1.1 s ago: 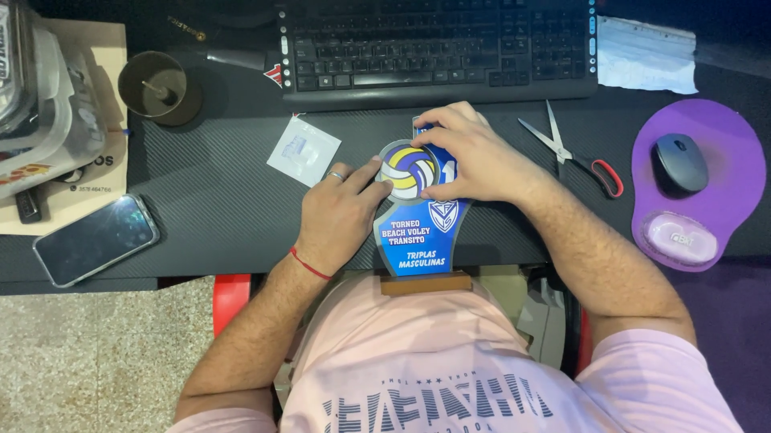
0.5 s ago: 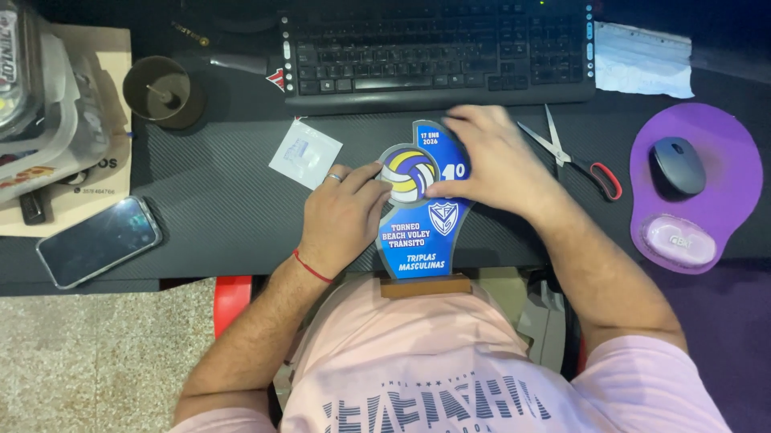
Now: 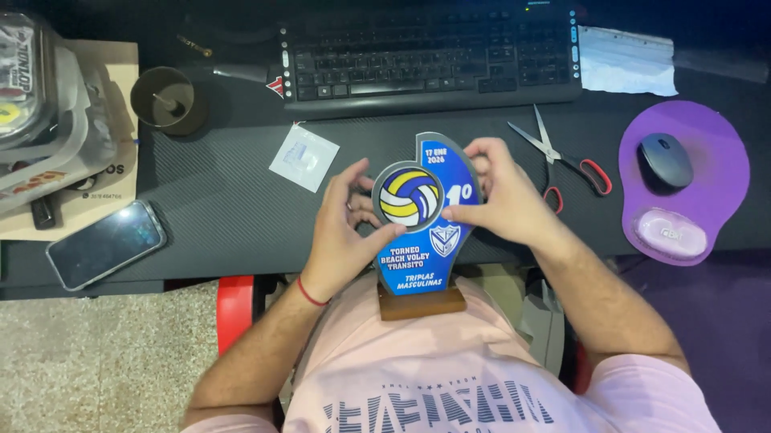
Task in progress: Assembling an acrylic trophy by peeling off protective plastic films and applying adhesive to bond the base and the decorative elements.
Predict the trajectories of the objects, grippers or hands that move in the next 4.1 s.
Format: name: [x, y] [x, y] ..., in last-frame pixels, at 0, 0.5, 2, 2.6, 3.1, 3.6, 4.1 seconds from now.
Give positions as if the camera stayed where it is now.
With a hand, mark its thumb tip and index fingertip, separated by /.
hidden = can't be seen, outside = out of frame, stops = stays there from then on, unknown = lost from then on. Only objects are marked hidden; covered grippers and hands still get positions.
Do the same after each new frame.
blue acrylic volleyball trophy with wooden base: [422, 233] [435, 260] [430, 186] [425, 212] [424, 215] [419, 220] [413, 222]
left hand: [402, 230]/[363, 166] [425, 237]/[415, 231] [422, 173]/[412, 160] [413, 166]/[412, 170] [417, 169]/[415, 168] [406, 148]/[412, 149] [311, 157]/[351, 147]
right hand: [445, 221]/[467, 156] [440, 240]/[451, 208] [433, 193]/[461, 133] [429, 188]/[444, 163] [431, 176]/[444, 157] [435, 184]/[440, 154] [445, 235]/[403, 252]

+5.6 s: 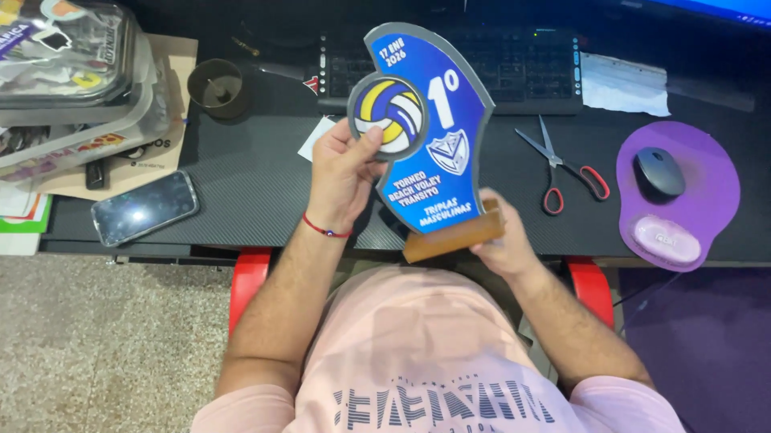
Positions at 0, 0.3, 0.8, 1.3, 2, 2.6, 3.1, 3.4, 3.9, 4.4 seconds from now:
blue acrylic volleyball trophy with wooden base: [428, 150] [441, 142] [452, 159] [450, 165] [460, 174] [463, 145] [458, 165] [435, 270] [445, 298] [447, 290]
left hand: [378, 126]/[379, 120] [373, 139]/[378, 117] [429, 226]/[430, 184] [416, 219]/[428, 191] [404, 226]/[423, 192] [420, 252]/[441, 225] [413, 273]/[433, 241] [414, 397]/[427, 306] [402, 427]/[423, 322] [408, 324]/[413, 270]
right hand: [467, 249]/[465, 202] [465, 232]/[485, 209] [494, 217]/[496, 186] [508, 222]/[480, 206] [520, 256]/[508, 196] [483, 247]/[497, 233] [478, 263]/[493, 245] [512, 410]/[533, 288] [501, 395]/[530, 307] [482, 335]/[493, 262]

